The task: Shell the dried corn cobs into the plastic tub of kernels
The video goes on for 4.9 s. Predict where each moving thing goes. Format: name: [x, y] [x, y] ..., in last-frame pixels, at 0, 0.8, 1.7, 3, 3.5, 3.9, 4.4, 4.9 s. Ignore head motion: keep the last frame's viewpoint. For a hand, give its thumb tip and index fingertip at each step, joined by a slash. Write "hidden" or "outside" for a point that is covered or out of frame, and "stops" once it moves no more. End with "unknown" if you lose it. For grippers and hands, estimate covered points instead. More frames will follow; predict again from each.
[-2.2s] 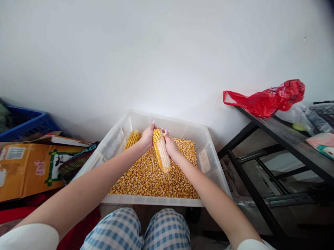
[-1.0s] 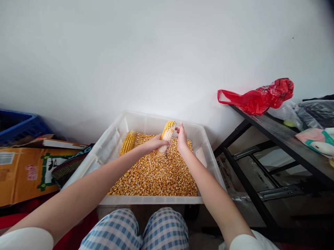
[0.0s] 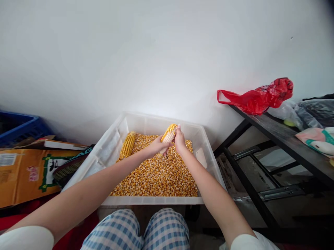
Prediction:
right hand: [179, 125]/[172, 130] [181, 124]/[175, 126] [181, 127]/[175, 129] [174, 127]/[172, 125] [175, 128]/[172, 125] [176, 126]/[173, 126] [176, 128]/[173, 126] [172, 128]/[171, 128]

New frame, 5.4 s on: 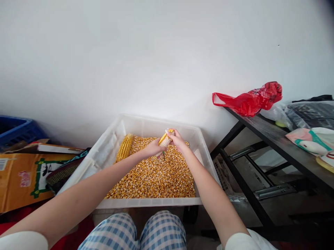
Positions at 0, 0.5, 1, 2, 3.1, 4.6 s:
left hand: [169, 149]/[167, 144] [165, 147]/[163, 141] [165, 149]/[164, 143] [164, 147]/[163, 140] [163, 147]/[164, 140] [164, 144]/[161, 139]
right hand: [166, 132]/[168, 130] [168, 131]/[169, 127] [165, 134]/[167, 132] [169, 131]/[168, 129] [170, 130]/[168, 128] [177, 126]/[172, 127]

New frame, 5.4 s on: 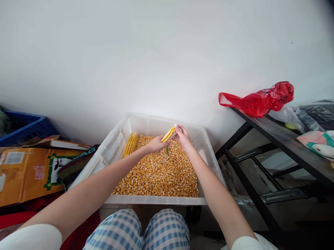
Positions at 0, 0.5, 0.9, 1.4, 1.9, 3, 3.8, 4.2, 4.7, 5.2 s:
left hand: [171, 143]/[170, 141] [170, 146]/[169, 143] [170, 147]/[169, 146] [168, 145]/[166, 143] [169, 145]/[167, 143] [170, 147]/[168, 146] [170, 146]/[168, 144] [171, 147]/[168, 147] stops
right hand: [176, 127]/[176, 126] [178, 126]/[176, 129] [179, 127]/[176, 131] [180, 126]/[175, 130] [179, 126]/[174, 129] [176, 128]/[172, 130] [176, 127]/[173, 127] [177, 127]/[173, 130] stops

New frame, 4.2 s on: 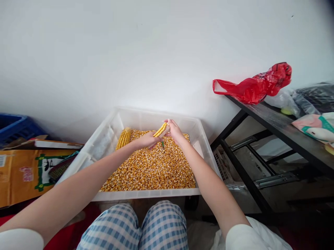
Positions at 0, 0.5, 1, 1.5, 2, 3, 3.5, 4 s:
left hand: [164, 141]/[160, 141] [162, 141]/[159, 143] [165, 141]/[161, 143] [165, 132]/[165, 140] [167, 140]/[161, 142] stops
right hand: [169, 119]/[165, 122] [164, 123]/[163, 124] [165, 122]/[162, 124] [167, 119]/[164, 125] [163, 123]/[163, 124] [161, 128]/[162, 124] [159, 129]/[162, 121] unknown

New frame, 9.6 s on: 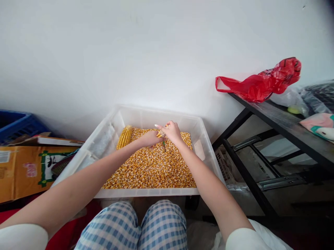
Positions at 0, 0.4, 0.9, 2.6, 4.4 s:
partly shelled corn cob: [160, 133] [161, 128] [155, 122] [159, 131] [155, 131]
left hand: [167, 140]/[160, 141] [160, 128]/[152, 131] [151, 115]/[153, 121] [161, 126]/[160, 132] [153, 122]/[155, 132]
right hand: [158, 126]/[166, 127] [171, 119]/[171, 123] [170, 119]/[170, 123] [160, 121]/[161, 128] [155, 125]/[158, 131]

